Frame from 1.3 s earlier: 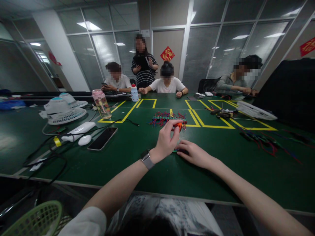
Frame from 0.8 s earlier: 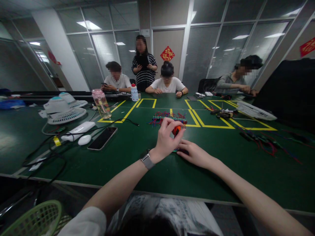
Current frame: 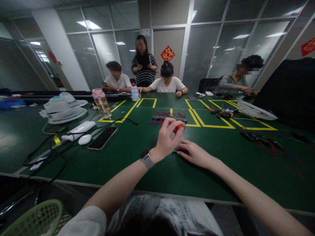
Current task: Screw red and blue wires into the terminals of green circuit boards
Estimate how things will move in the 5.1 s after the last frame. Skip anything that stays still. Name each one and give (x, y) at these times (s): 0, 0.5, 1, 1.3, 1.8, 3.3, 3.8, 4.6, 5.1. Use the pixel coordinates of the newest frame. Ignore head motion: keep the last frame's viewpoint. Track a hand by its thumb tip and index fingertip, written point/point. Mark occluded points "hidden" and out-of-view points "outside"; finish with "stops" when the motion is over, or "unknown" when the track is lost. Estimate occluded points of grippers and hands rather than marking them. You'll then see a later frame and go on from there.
left hand: (182, 128)/(185, 126) (179, 127)/(183, 123) (186, 130)/(185, 126) (185, 129)/(185, 125) (186, 130)/(186, 126) (177, 127)/(185, 122) (184, 129)/(185, 125) (177, 126)/(185, 119) (179, 126)/(183, 122)

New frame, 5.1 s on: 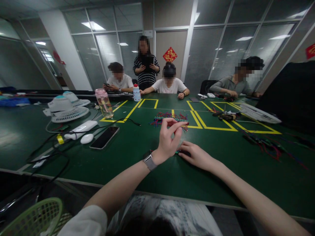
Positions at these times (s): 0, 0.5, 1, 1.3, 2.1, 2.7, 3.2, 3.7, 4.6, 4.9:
orange and black screwdriver: (179, 132) (178, 131) (175, 130) (174, 131) (175, 131) (173, 130) (176, 129) (177, 131) hidden hidden
left hand: (181, 128)/(186, 124) (181, 127)/(184, 122) (181, 127)/(183, 122) (173, 124)/(177, 116) (179, 125)/(181, 123) (176, 126)/(180, 122) (180, 127)/(183, 122) (177, 125)/(184, 118) (192, 139)/(195, 131) (192, 138)/(195, 129)

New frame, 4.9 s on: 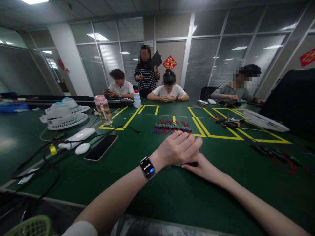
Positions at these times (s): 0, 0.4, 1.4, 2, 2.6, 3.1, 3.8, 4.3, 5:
orange and black screwdriver: hidden hidden (182, 140) (183, 142) (185, 144) (189, 139) (185, 139) stops
left hand: (199, 150)/(201, 140) (197, 149)/(201, 137) (187, 137)/(192, 134) (191, 139)/(193, 136) (194, 143)/(193, 138) (189, 143)/(190, 129) (192, 144)/(193, 131) (185, 134)/(191, 133) (188, 141)/(192, 129)

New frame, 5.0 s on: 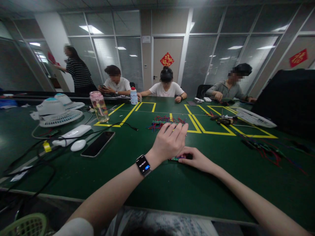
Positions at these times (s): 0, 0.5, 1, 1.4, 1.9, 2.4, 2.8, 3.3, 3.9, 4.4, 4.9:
left hand: (183, 137)/(188, 125) (189, 140)/(187, 131) (189, 141)/(188, 133) (187, 139)/(191, 129) (185, 139)/(191, 129) (187, 141)/(187, 134) (188, 138)/(187, 133) (187, 138)/(190, 129) (188, 139)/(191, 130) stops

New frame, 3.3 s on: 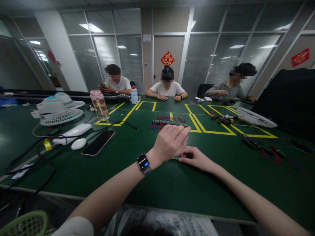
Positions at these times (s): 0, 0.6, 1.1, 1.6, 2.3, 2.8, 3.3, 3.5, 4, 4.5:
orange and black screwdriver: hidden hidden hidden hidden (181, 139) (179, 134) (181, 135) (179, 135) (177, 138) (173, 137)
left hand: (187, 137)/(190, 129) (189, 138)/(192, 130) (188, 138)/(192, 128) (187, 138)/(194, 129) (188, 137)/(192, 131) (183, 131)/(188, 126) (186, 134)/(192, 128) (186, 133)/(189, 130) (182, 131)/(185, 129) (175, 126)/(177, 125)

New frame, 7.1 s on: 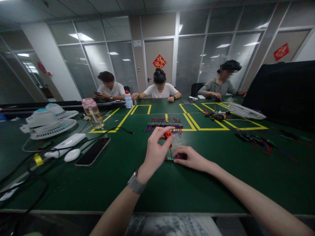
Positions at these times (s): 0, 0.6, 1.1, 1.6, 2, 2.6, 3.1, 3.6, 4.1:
left hand: (174, 135)/(175, 128) (171, 134)/(173, 130) (168, 133)/(171, 129) (170, 134)/(173, 130) (170, 134)/(172, 129) (170, 133)/(172, 129) (169, 133)/(171, 124) (167, 133)/(171, 123) (166, 133)/(172, 124)

